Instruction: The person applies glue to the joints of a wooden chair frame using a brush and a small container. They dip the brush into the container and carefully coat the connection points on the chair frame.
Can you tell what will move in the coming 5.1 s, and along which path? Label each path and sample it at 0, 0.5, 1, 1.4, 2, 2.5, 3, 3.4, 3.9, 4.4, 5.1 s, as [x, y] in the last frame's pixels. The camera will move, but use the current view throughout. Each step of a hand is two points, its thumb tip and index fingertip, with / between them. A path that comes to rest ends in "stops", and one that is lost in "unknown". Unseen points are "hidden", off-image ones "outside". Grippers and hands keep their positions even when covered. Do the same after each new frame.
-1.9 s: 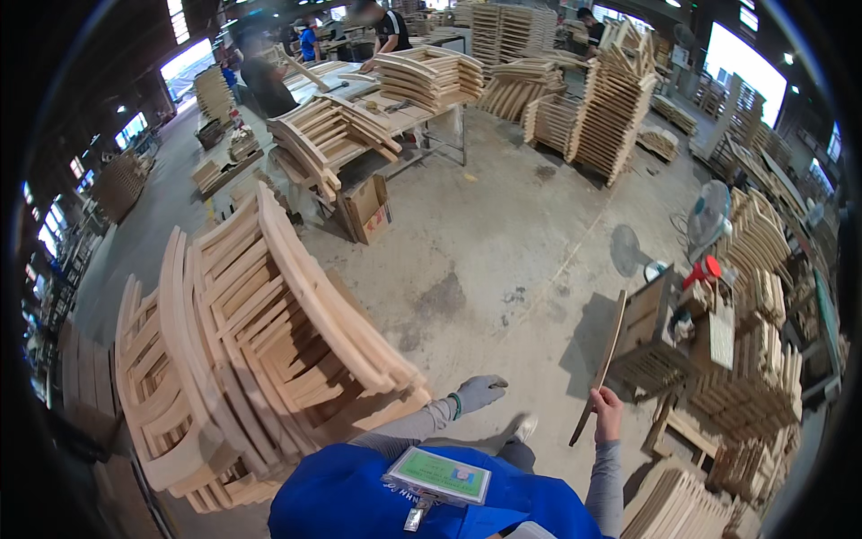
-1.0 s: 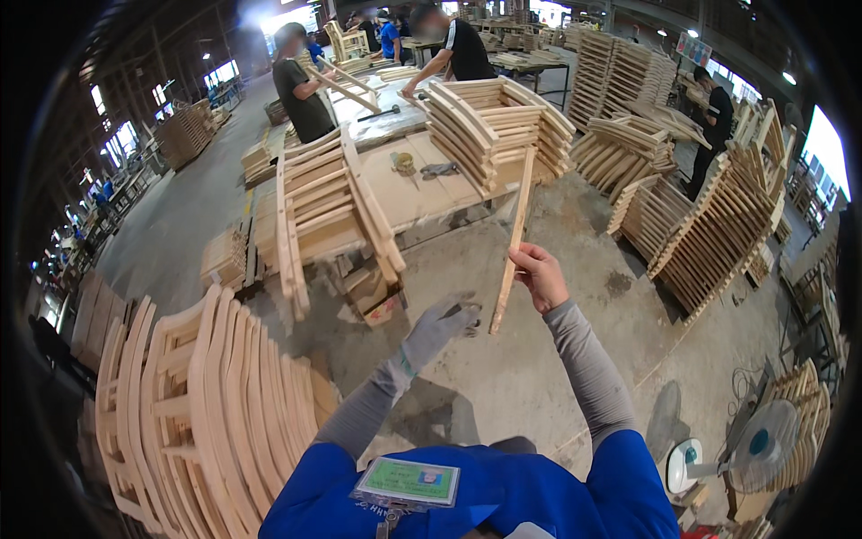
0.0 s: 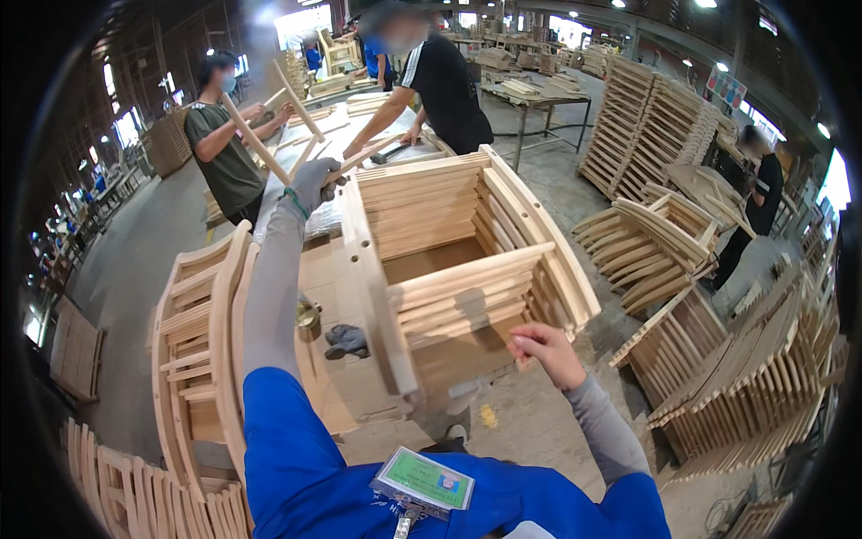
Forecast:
wooden slat: [361, 155] [389, 140] [386, 119] hidden hidden hidden hidden hidden hidden hidden hidden
left hand: [338, 161]/[340, 170] [368, 135]/[374, 142] [363, 106]/[376, 120] [370, 143]/[370, 148] [397, 338]/[348, 325] [392, 344]/[351, 329] unknown
right hand: [521, 339]/[513, 332] [580, 292]/[570, 290] [584, 268]/[574, 267] [574, 266]/[567, 263] [558, 279]/[558, 263] stops

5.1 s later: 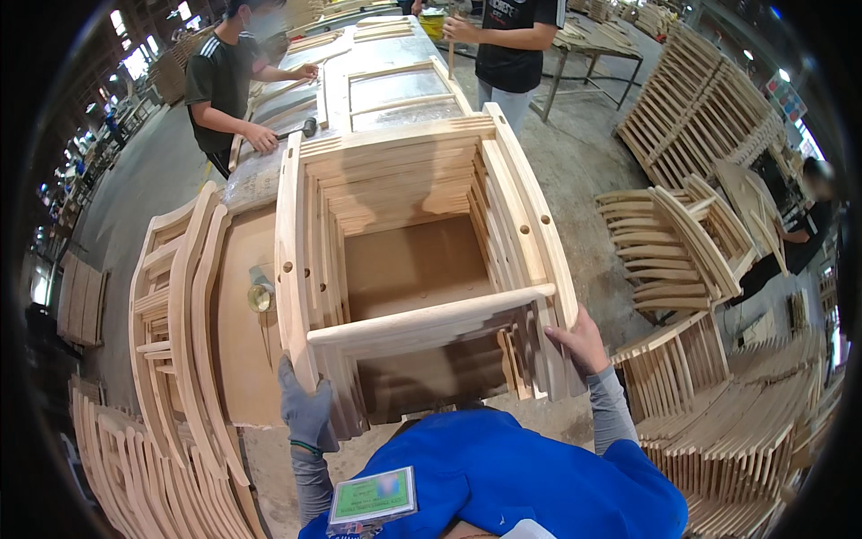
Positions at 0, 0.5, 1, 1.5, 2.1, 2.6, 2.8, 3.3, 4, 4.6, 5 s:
left hand: [321, 382]/[283, 355] [321, 380]/[282, 354] [314, 389]/[273, 359] [306, 387]/[265, 364] [316, 374]/[273, 348] [324, 368]/[279, 337] stops

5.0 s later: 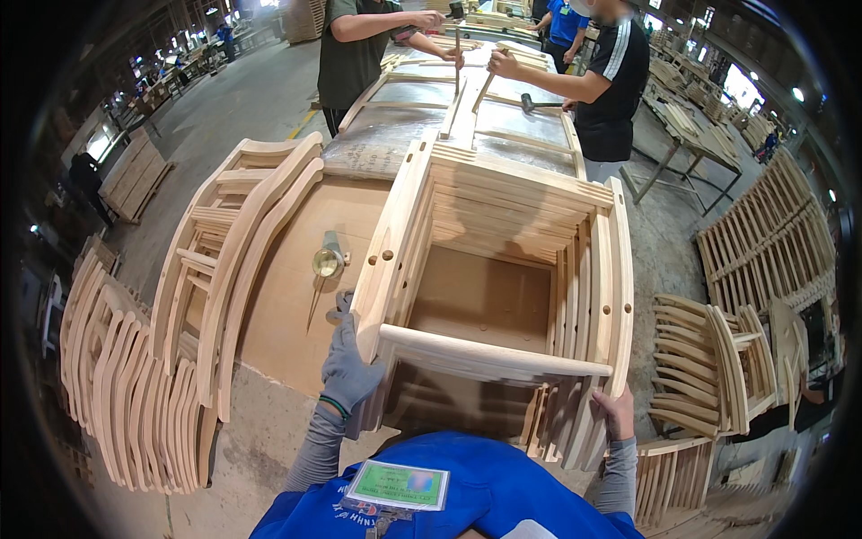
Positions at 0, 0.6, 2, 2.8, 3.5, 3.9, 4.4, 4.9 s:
stack of wooden chair leg frames: [492, 296] [489, 297] [330, 293] stops
bunch of wooden chair back frames: hidden hidden [79, 370] [104, 365] [98, 356] [80, 315] [128, 234] [208, 227]
left hand: [377, 359]/[345, 314] [379, 357]/[345, 315] [141, 450]/[128, 448] [92, 390]/[97, 391] [83, 389]/[88, 391] [64, 372]/[67, 367] [93, 294]/[98, 285] [158, 261]/[162, 260]
right hand: [596, 393]/[605, 377] [600, 388]/[617, 365] [144, 386]/[144, 376] [121, 375]/[128, 374] [118, 353]/[127, 358] [92, 322]/[103, 308] [123, 158]/[128, 163] [235, 167]/[247, 171]

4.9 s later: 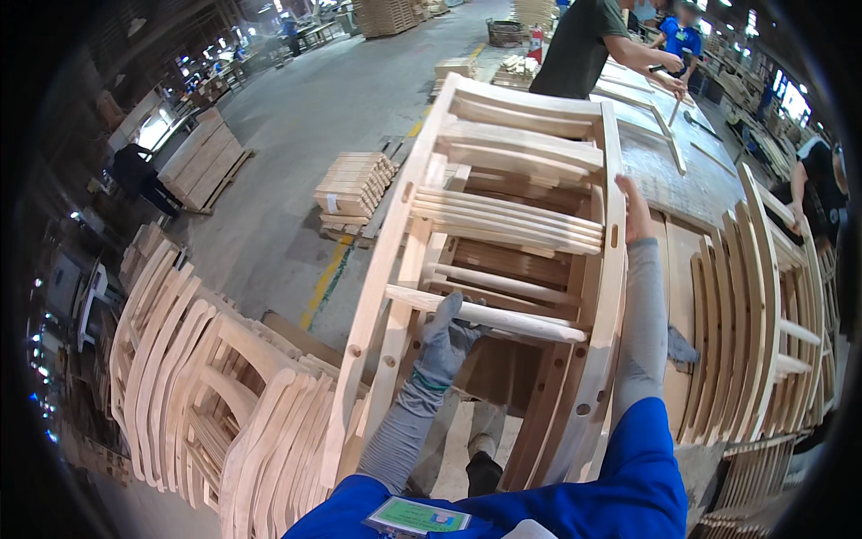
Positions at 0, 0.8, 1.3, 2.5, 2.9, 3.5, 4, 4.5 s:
bunch of wooden chair back frames: [498, 243] [479, 234] [486, 263] stops
wooden chair back frame: hidden hidden [199, 448] [159, 392] [114, 341] [509, 222] [513, 224] [502, 226]
left hand: [447, 301]/[455, 299] [432, 280]/[440, 277] [220, 447]/[216, 447] [129, 422]/[136, 409] [94, 375]/[85, 356] [391, 163]/[428, 156] [484, 175]/[487, 171] [649, 284]/[665, 272]
right hand: [616, 174]/[604, 180] [517, 414]/[562, 376] [364, 435]/[361, 407] [277, 509]/[275, 492] outside/[326, 502] [502, 507]/[561, 486] [537, 420]/[580, 385] [589, 459]/[601, 441]

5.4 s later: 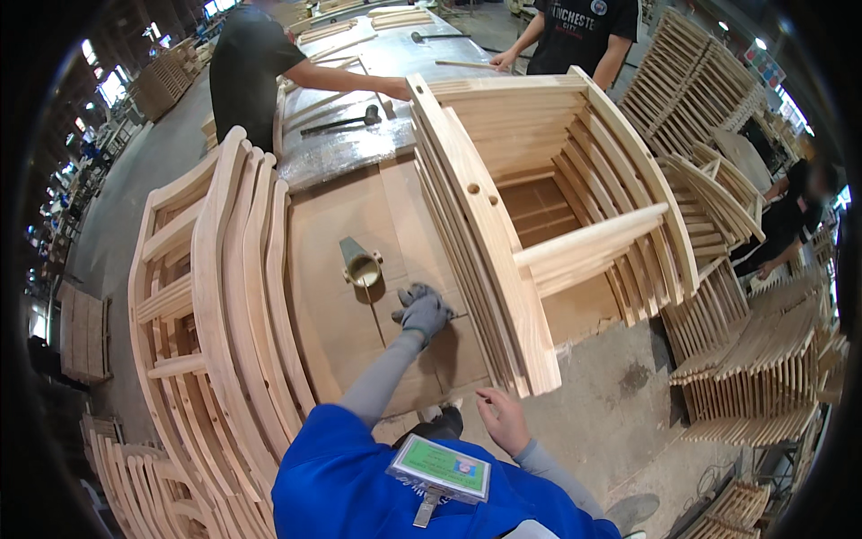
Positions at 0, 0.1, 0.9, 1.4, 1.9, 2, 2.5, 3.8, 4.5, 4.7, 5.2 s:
grey work glove: [420, 302] [446, 321] [466, 406] [490, 421] [499, 423] [495, 424] hidden hidden hidden hidden hidden
left hand: [448, 305]/[436, 291] [444, 329]/[435, 319] [462, 404]/[467, 388] [468, 422]/[461, 410] [512, 444]/[519, 429] [523, 449]/[533, 434] [563, 459]/[569, 449] [567, 461]/[567, 453] [578, 438]/[571, 434] [585, 437]/[576, 431] [600, 477]/[600, 464]
right hand: [480, 404]/[481, 390] [471, 393]/[475, 376] [475, 410]/[477, 400] [508, 422]/[511, 417] [507, 430]/[495, 419] [514, 426]/[502, 416] [521, 459]/[504, 449] [571, 412]/[549, 409] [599, 458]/[569, 446] [609, 458]/[578, 440] [679, 426]/[645, 408]

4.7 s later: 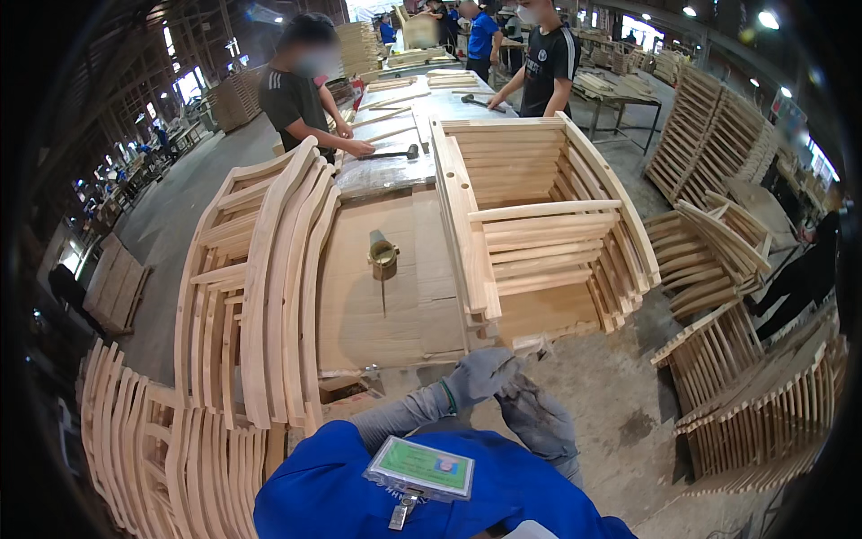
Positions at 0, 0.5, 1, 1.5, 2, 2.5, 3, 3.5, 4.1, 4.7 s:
stack of wooden chair leg frames: [539, 218] [539, 218] [539, 218] [539, 218] [539, 218] [539, 218] [539, 218] [524, 223] [510, 231] [515, 246]
small glue cup: [382, 253] [382, 253] [382, 253] [382, 253] [382, 253] [386, 259] [357, 230] [410, 182] [435, 140] [460, 122]
thin glue brush: [384, 295] [384, 295] [384, 295] [384, 295] [385, 277] [403, 238] hidden hidden hidden hidden
left hand: [518, 364]/[512, 362] [541, 423]/[545, 416] [514, 411]/[522, 396] [360, 306]/[367, 309] [362, 244]/[359, 242] [380, 245]/[383, 244] [338, 232]/[357, 225] [364, 185]/[392, 171] [390, 139]/[411, 132] [418, 126]/[439, 116]
right hand: [544, 390]/[515, 375] [613, 351]/[568, 324] [596, 306]/[569, 260] [391, 282]/[392, 281] [382, 290]/[379, 284] [399, 255]/[395, 244] [579, 228]/[575, 214] [614, 173]/[628, 161] [594, 164]/[597, 150] [610, 162]/[611, 153]

